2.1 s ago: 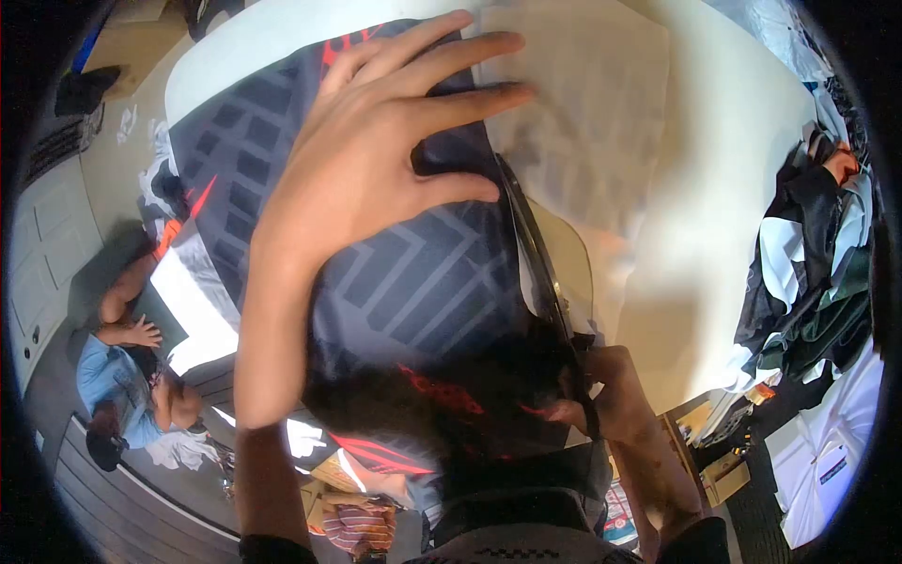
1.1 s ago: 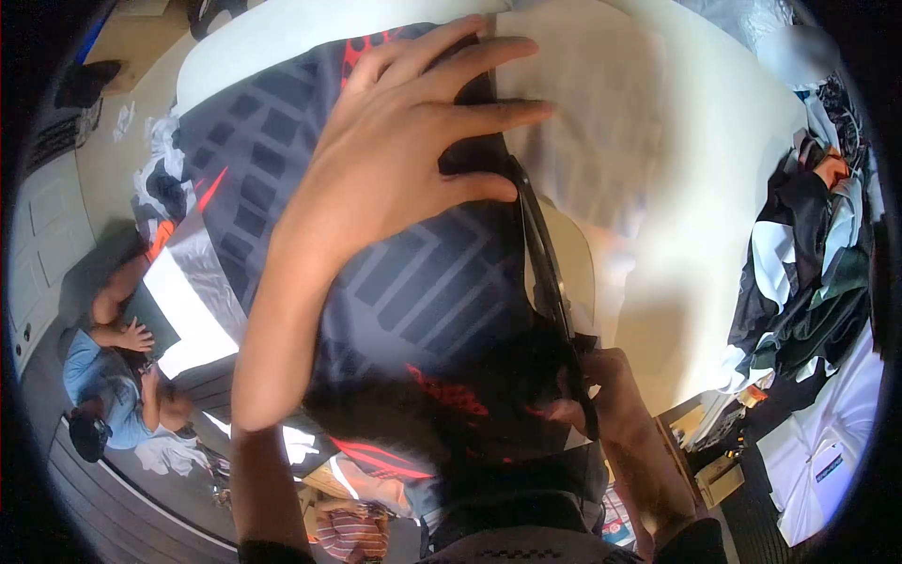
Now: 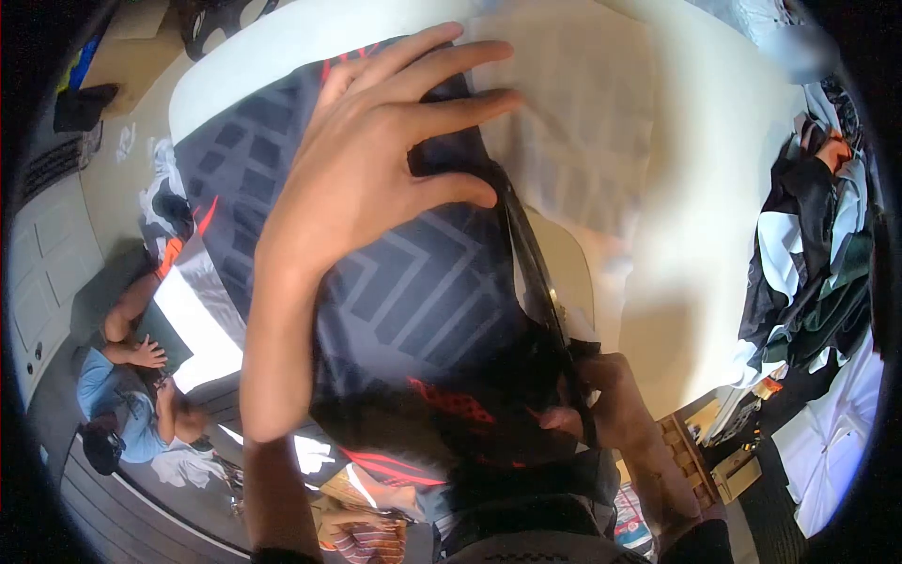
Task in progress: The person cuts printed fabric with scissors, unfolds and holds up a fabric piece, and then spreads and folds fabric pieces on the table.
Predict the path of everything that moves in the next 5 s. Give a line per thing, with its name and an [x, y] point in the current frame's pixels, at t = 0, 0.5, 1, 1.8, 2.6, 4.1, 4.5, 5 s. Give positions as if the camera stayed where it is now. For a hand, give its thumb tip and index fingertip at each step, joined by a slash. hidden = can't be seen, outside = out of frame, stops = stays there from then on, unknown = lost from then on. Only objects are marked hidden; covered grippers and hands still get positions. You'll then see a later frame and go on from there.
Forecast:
large black scissors: [557, 319] [559, 314] [555, 313] [553, 307] [555, 296] [625, 354] [674, 429] [581, 408]
dark patterned fabric with red accents: [397, 289] [401, 292] [401, 290] [402, 289] [403, 291] [422, 339] [429, 405] [422, 431]
left hand: [462, 195]/[511, 112] [461, 191]/[512, 106] [461, 189]/[511, 108] [462, 192]/[511, 104] [467, 192]/[512, 101] [440, 265]/[373, 97] [419, 453]/[377, 453] [461, 500]/[446, 486]
right hand: [535, 423]/[577, 404] [530, 420]/[574, 404] [524, 423]/[563, 404] [521, 422]/[573, 397] [529, 416]/[576, 393] [613, 424]/[615, 428] [662, 472]/[667, 471] [565, 439]/[577, 427]

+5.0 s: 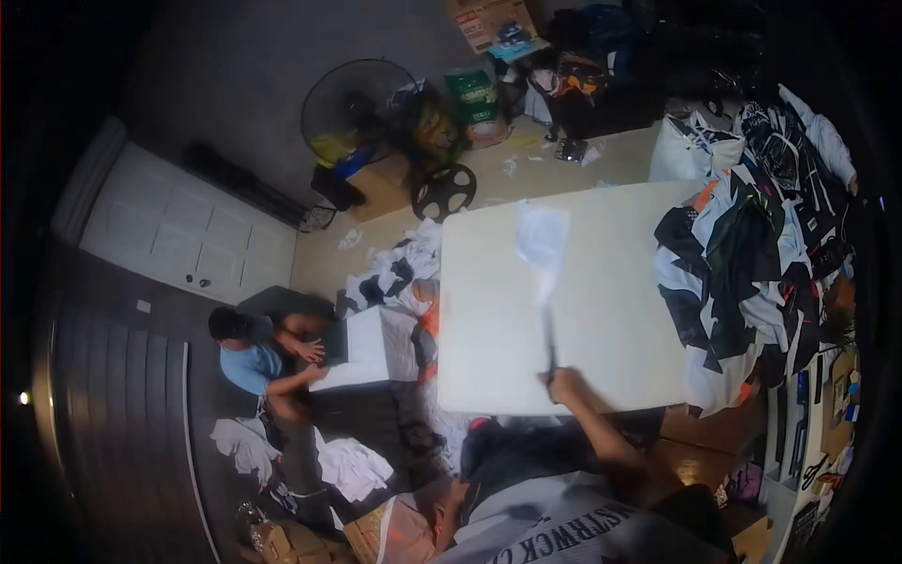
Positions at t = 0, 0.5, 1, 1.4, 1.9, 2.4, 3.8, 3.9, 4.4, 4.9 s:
large black scissors: [551, 355] [542, 406] [649, 390] [678, 391] [719, 391] [685, 354] [579, 347] [577, 352] stops
dark patterned fabric with red accents: [472, 440] [421, 492] [587, 241] [735, 287] [733, 279] stops
white fabric offcut with a narrow tail: [543, 243] [501, 294] [506, 290] [510, 287] [515, 282] [489, 297] hidden hidden hidden hidden
left hand: [470, 484]/[466, 472] [385, 450]/[375, 437] outside unknown
right hand: [542, 376]/[556, 386] [539, 435]/[558, 446] [632, 419]/[634, 437] [677, 411]/[676, 421] [723, 380]/[721, 379] [677, 346]/[679, 364] [578, 382]/[596, 378] [575, 389]/[591, 385] [570, 389]/[575, 383] [473, 457]/[477, 457]

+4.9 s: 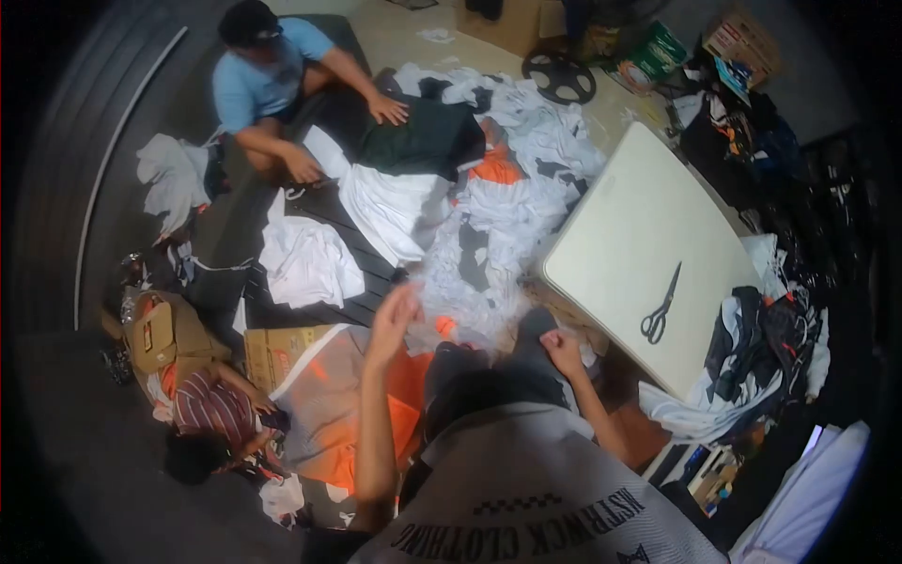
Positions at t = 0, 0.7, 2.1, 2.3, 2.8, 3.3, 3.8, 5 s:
left hand: [411, 309]/[419, 295] [689, 220]/[732, 168] [497, 123]/[502, 115] [551, 76]/[554, 70] [631, 47]/[641, 45] [676, 36]/[686, 40] [744, 77]/[749, 77] [767, 103]/[774, 117]
right hand: [545, 339]/[545, 341] [559, 263]/[558, 266] [598, 100]/[597, 104] [627, 94]/[627, 96] [652, 40]/[654, 41] [682, 39]/[685, 41] [757, 85]/[760, 88] [767, 89]/[770, 94]

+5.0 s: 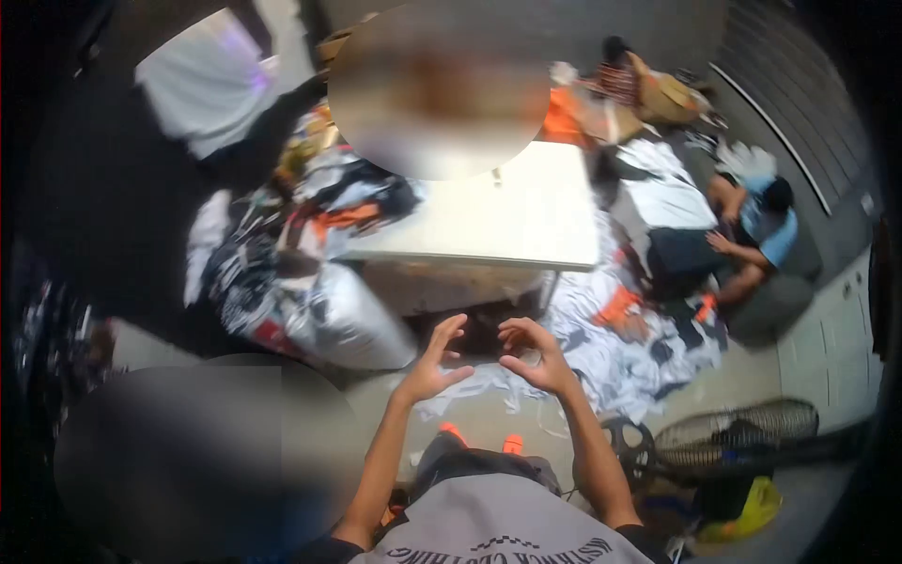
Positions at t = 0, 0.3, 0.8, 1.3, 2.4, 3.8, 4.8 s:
white fabric with a black printed panel: hidden hidden hidden hidden [561, 379] [755, 194] [743, 123]
long ragged white fabric scrap: hidden hidden hidden hidden [572, 396] [781, 275] [759, 338]
left hand: [473, 369]/[467, 318] [526, 372]/[551, 325] [612, 405]/[651, 384] [626, 333]/[660, 309] [559, 380]/[563, 381] [791, 151]/[800, 146] [776, 99]/[787, 102]
right hand: [506, 357]/[506, 326] [566, 384]/[584, 358] [622, 440]/[646, 429] [642, 377]/[662, 372] [550, 388]/[551, 392] [810, 276]/[812, 285] [845, 322]/[848, 326]

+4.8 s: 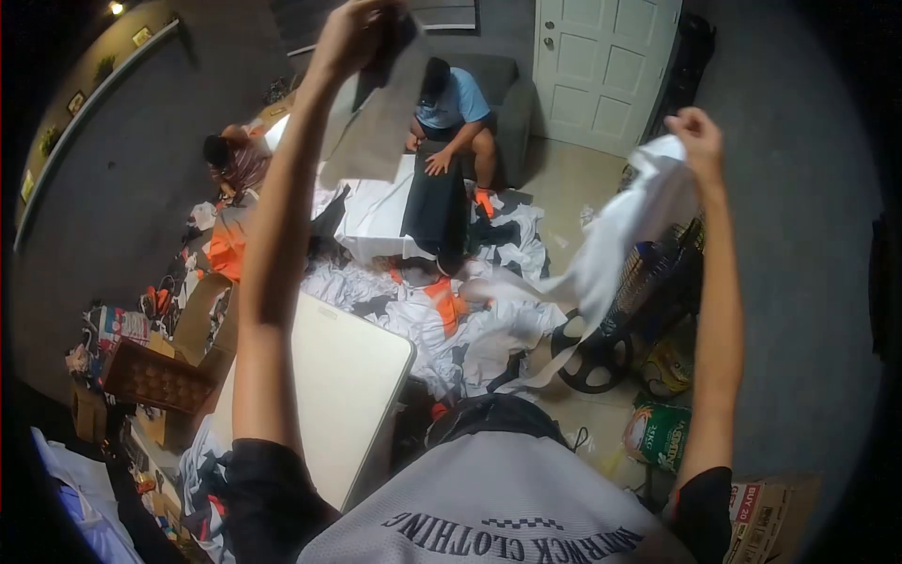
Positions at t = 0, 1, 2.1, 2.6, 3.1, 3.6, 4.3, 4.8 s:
white fabric with a black printed panel: [378, 99] [468, 197] [423, 152] [356, 126] [326, 138] [292, 220] [250, 343] [281, 374]
left hand: [388, 20]/[405, 6] [477, 87]/[504, 67] [263, 148]/[262, 148] [242, 174]/[241, 177] [256, 175]/[256, 175] [295, 277]/[296, 277] [359, 370]/[362, 373] [372, 353]/[372, 356]
right hand: [669, 121]/[675, 120] [596, 167]/[581, 161] [579, 53]/[584, 62] [487, 58]/[486, 63] [406, 86]/[400, 89] [289, 145]/[285, 147] [180, 373]/[181, 386] [335, 400]/[335, 429]

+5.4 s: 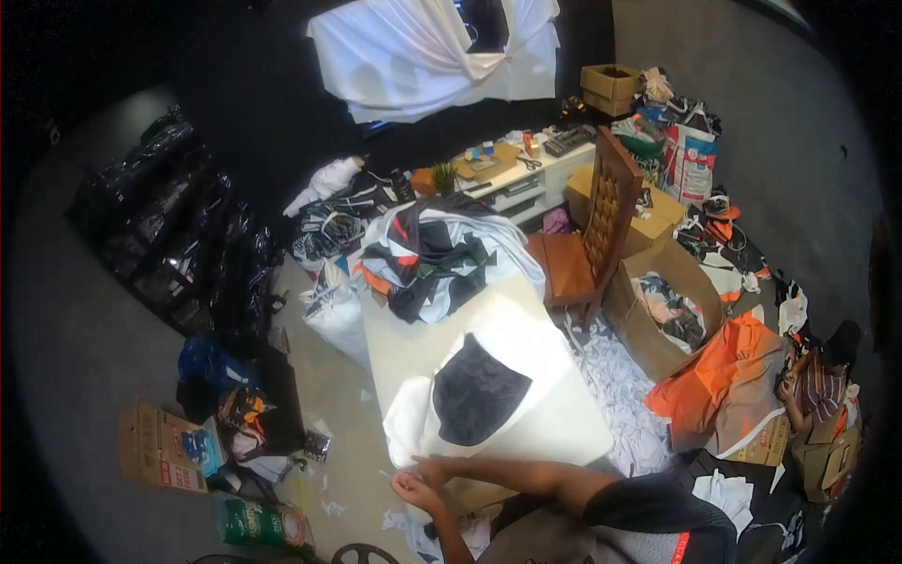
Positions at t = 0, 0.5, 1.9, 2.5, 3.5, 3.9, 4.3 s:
white fabric with a black printed panel: [479, 391] [474, 381] [473, 365] stops
left hand: [408, 478]/[402, 469] [486, 459]/[476, 448] [503, 432]/[498, 440] [500, 432]/[497, 437] [507, 430]/[499, 441] [509, 431]/[499, 442] [514, 433]/[520, 436]
right hand: [421, 483]/[413, 482] [529, 472]/[528, 474] [498, 323]/[487, 318] [491, 317]/[478, 310] stops

